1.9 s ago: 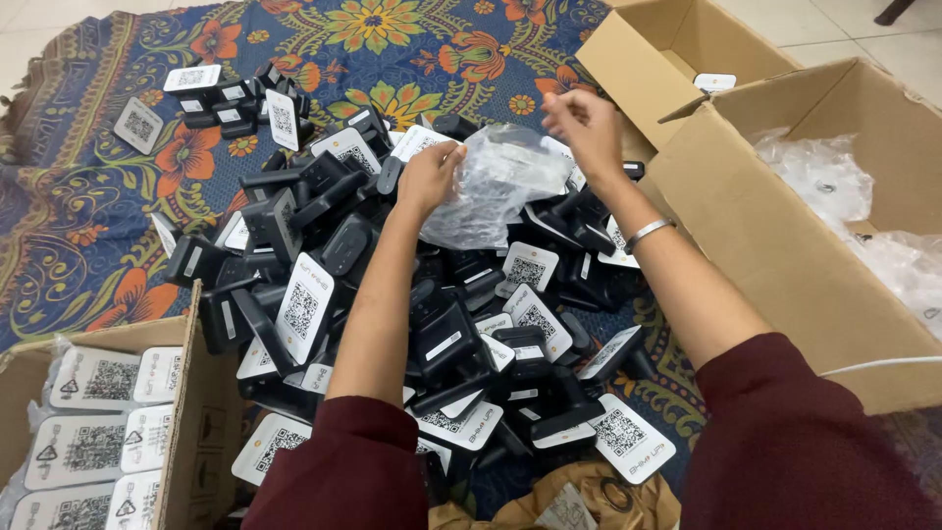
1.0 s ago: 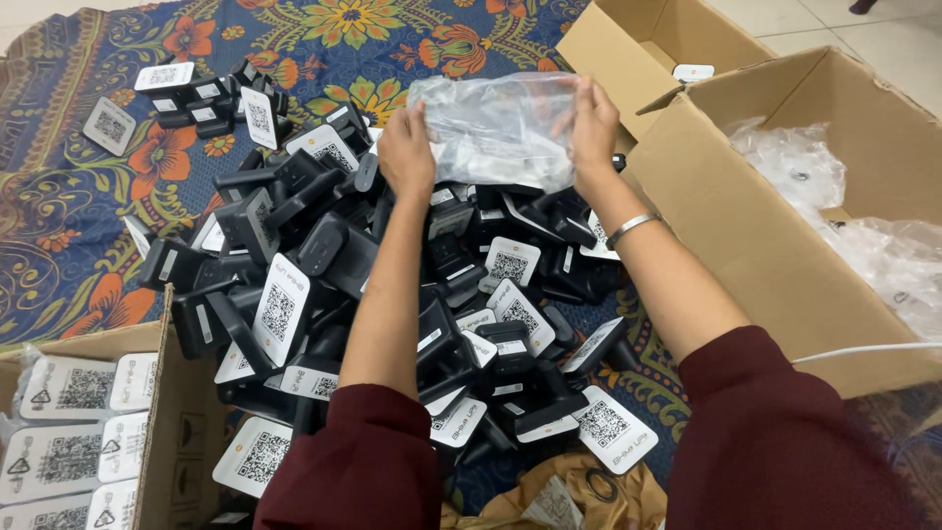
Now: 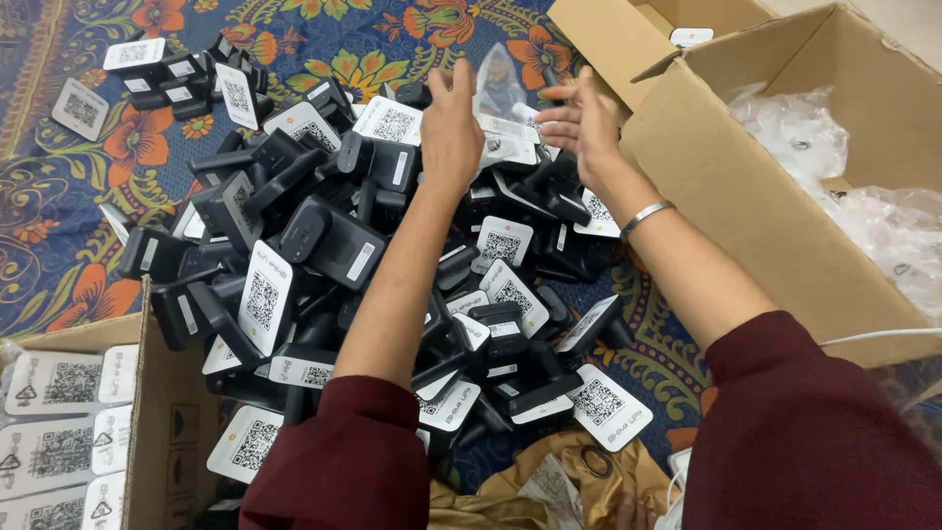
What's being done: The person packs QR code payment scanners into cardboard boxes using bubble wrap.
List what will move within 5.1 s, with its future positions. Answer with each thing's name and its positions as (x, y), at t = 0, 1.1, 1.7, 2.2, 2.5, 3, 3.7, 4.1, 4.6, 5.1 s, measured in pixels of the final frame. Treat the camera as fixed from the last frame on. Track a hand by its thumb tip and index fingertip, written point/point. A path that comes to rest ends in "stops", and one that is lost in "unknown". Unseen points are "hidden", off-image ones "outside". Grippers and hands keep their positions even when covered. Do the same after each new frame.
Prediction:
clear plastic bag: (500, 91) (453, 126) (498, 178) (469, 207) (482, 188) (470, 182) (509, 217) (481, 234) (475, 244) (479, 234)
QR code payment scanner: (539, 130) (574, 123) (545, 111) (512, 153) (507, 151) (497, 169) (499, 218) (471, 237) (468, 249) (468, 249)
left hand: (464, 108)/(469, 81) (425, 93)/(411, 96) (494, 63)/(490, 71) (460, 109)/(452, 109) (466, 110)/(464, 99) (492, 115)/(479, 112) (510, 132)/(501, 139) (474, 142)/(468, 152) (465, 193)/(468, 187) (450, 168)/(444, 165)
right hand: (591, 67)/(548, 94) (625, 92)/(605, 125) (605, 73)/(576, 82) (544, 100)/(544, 134) (532, 109)/(544, 144) (516, 144)/(513, 156) (516, 164)/(529, 177) (473, 204)/(487, 193) (471, 214)/(480, 210) (522, 227)/(516, 224)

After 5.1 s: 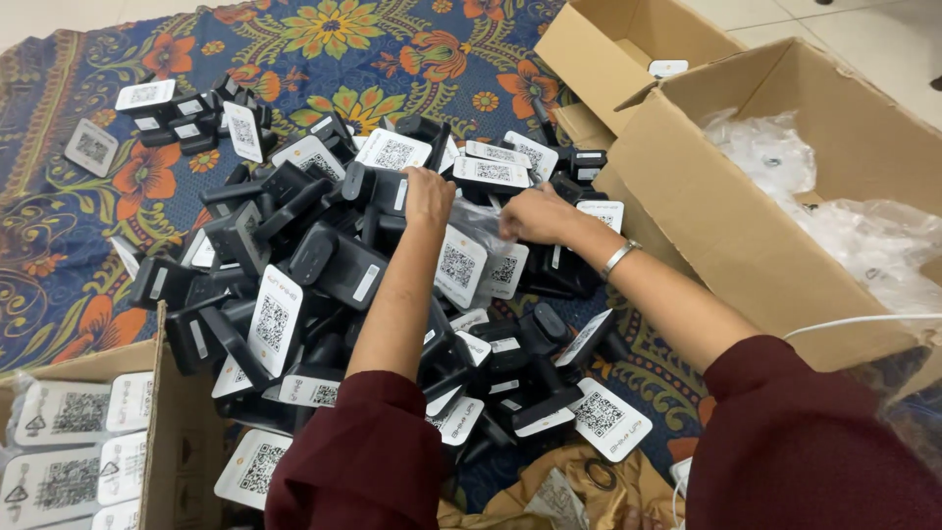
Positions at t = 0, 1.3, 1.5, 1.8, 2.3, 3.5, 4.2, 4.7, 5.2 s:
clear plastic bag: (471, 250) (509, 259) (514, 263) (531, 276) (532, 292) (439, 187) outside outside outside
QR code payment scanner: (461, 265) (504, 269) (511, 273) (524, 286) (527, 300) (443, 197) outside outside outside
cardboard box of wrapped scanners: (96, 442) (96, 442) (96, 442) (96, 442) (96, 442) (96, 442) (96, 442) outside outside
left hand: (441, 190)/(436, 187) (496, 215)/(495, 215) (506, 225)/(507, 221) (513, 286)/(519, 239) (521, 288)/(536, 254) (426, 215)/(428, 203) (185, 404)/(156, 387) outside outside
right hand: (511, 241)/(505, 239) (514, 191)/(507, 205) (526, 202)/(518, 208) (537, 228)/(532, 229) (550, 255)/(555, 252) (465, 185)/(466, 190) (180, 376)/(136, 318) outside/(26, 510) outside

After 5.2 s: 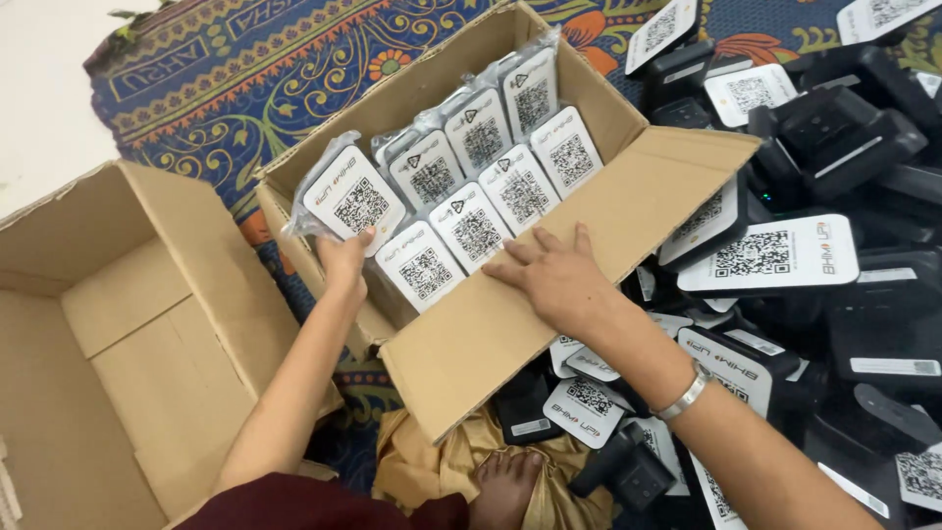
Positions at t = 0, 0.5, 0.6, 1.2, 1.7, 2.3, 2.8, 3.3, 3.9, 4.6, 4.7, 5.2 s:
clear plastic bag: (344, 191) (370, 195) (368, 198) (462, 280) hidden hidden hidden hidden hidden hidden hidden hidden
QR code payment scanner: (353, 199) (377, 201) (376, 202) (467, 285) hidden hidden hidden hidden hidden hidden hidden hidden
cardboard box of wrapped scanners: (471, 206) (477, 201) (475, 205) (659, 191) stops
left hand: (374, 230)/(346, 209) (379, 229)/(372, 207) (386, 231)/(367, 222) outside outside outside outside outside outside outside outside outside
right hand: (530, 279)/(490, 264) (505, 277)/(480, 264) (506, 279)/(480, 268) outside outside outside outside outside outside outside outside outside

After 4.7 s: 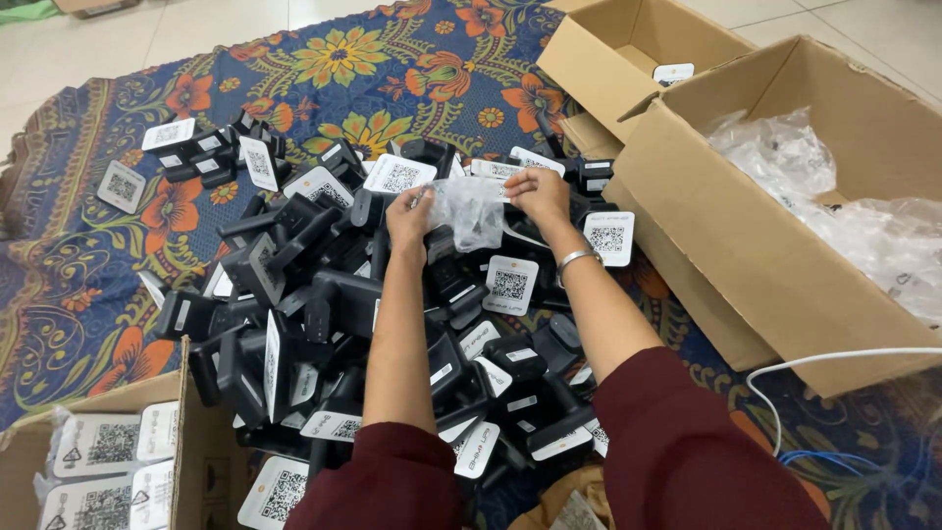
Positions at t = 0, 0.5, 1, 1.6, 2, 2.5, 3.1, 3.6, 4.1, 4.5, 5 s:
clear plastic bag: (469, 211) (484, 203) (488, 224) (493, 217) (497, 209) (500, 195) (488, 195) (504, 210) (491, 254) (539, 258) (543, 250)
left hand: (431, 193)/(430, 188) (450, 217)/(450, 179) (458, 205)/(445, 201) (424, 191)/(411, 197) (427, 174)/(440, 196) (452, 194)/(455, 185) (408, 183)/(403, 186) (423, 186)/(396, 195) (565, 202)/(553, 171) (558, 216)/(562, 219) (561, 227)/(556, 217)
right hand: (510, 202)/(506, 186) (486, 212)/(494, 213) (538, 170)/(517, 187) (542, 173)/(516, 183) (544, 167)/(520, 195) (565, 148)/(534, 150) (547, 158)/(519, 162) (579, 164)/(569, 157) (582, 156)/(550, 177) (638, 195)/(629, 213) (608, 256)/(632, 264)

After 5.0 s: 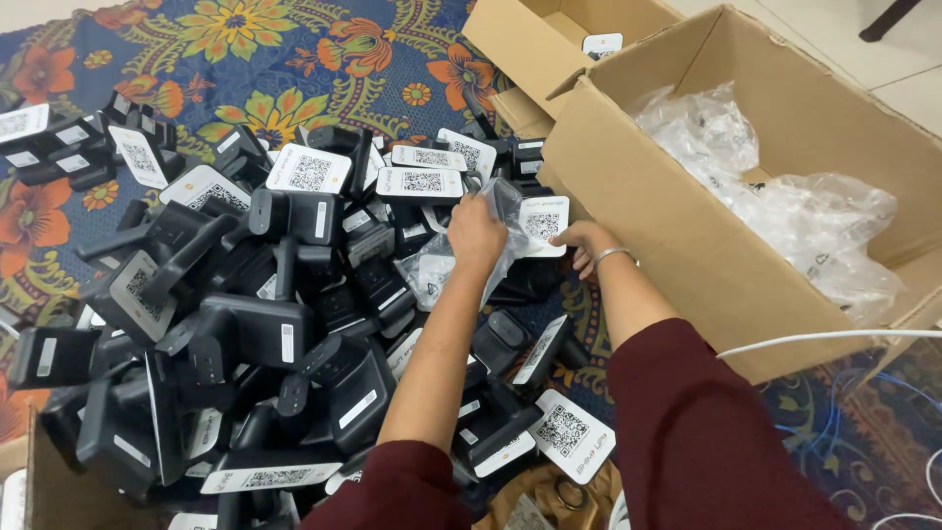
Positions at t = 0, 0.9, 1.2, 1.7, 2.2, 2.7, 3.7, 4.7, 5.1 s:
clear plastic bag: (474, 247) (446, 252) (436, 254) (437, 248) (448, 269) (450, 260) (400, 271) (405, 266) (392, 250)
QR code payment scanner: (540, 227) (542, 199) (551, 187) (472, 136) (468, 212) (446, 267) (389, 303) (396, 312) (373, 308)
left hand: (491, 220)/(484, 209) (440, 226)/(425, 207) (423, 222)/(407, 202) (420, 210)/(421, 173) (416, 219)/(419, 186) (472, 200)/(462, 167) (334, 214)/(327, 213) (357, 240)/(376, 222) (341, 200)/(339, 206)
right hand: (547, 241)/(572, 245) (544, 182)/(561, 184) (571, 171)/(574, 175) (533, 108)/(513, 115) (496, 160)/(490, 170) (462, 206)/(467, 208) (383, 266)/(392, 248) (407, 231)/(398, 239) (442, 206)/(432, 211)

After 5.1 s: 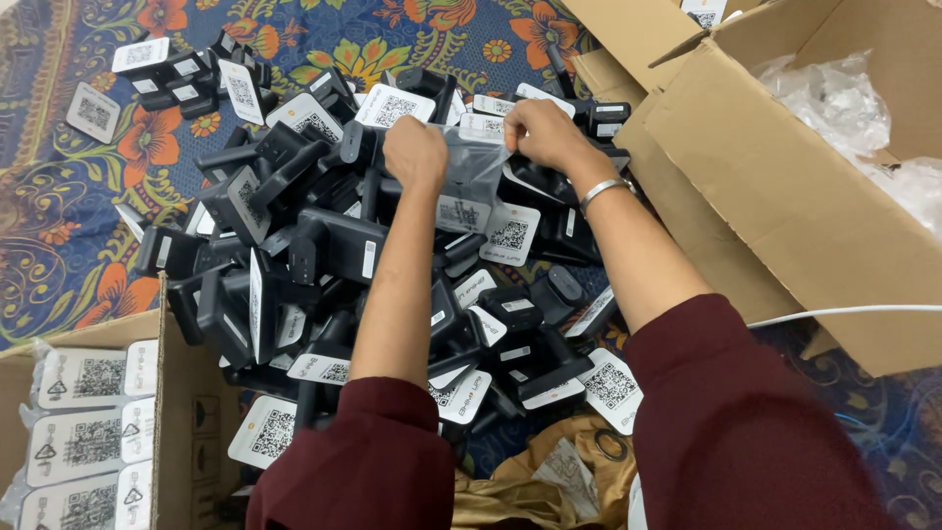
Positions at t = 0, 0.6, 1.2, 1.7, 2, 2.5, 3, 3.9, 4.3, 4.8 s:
clear plastic bag: (467, 183) (459, 181) (464, 181) (493, 164) (510, 184) (530, 176) (532, 198) (566, 204) (535, 211) (463, 128)
QR code payment scanner: (464, 203) (459, 204) (463, 201) (490, 182) (511, 201) (535, 194) (533, 214) (560, 208) (534, 215) (460, 128)
left hand: (426, 128)/(422, 135) (407, 137)/(401, 128) (420, 126)/(414, 108) (463, 209)/(415, 150) (519, 179)/(511, 156) (507, 134)/(508, 154) (513, 154)/(509, 166) (578, 208)/(573, 140) (547, 200)/(535, 169) (421, 97)/(415, 107)
right hand: (522, 142)/(511, 146) (536, 118)/(529, 119) (484, 148)/(481, 145) (522, 98)/(507, 111) (523, 99)/(512, 114) (516, 81)/(504, 103) (514, 107)/(503, 131) (572, 142)/(564, 146) (563, 130)/(573, 137) (497, 86)/(503, 130)

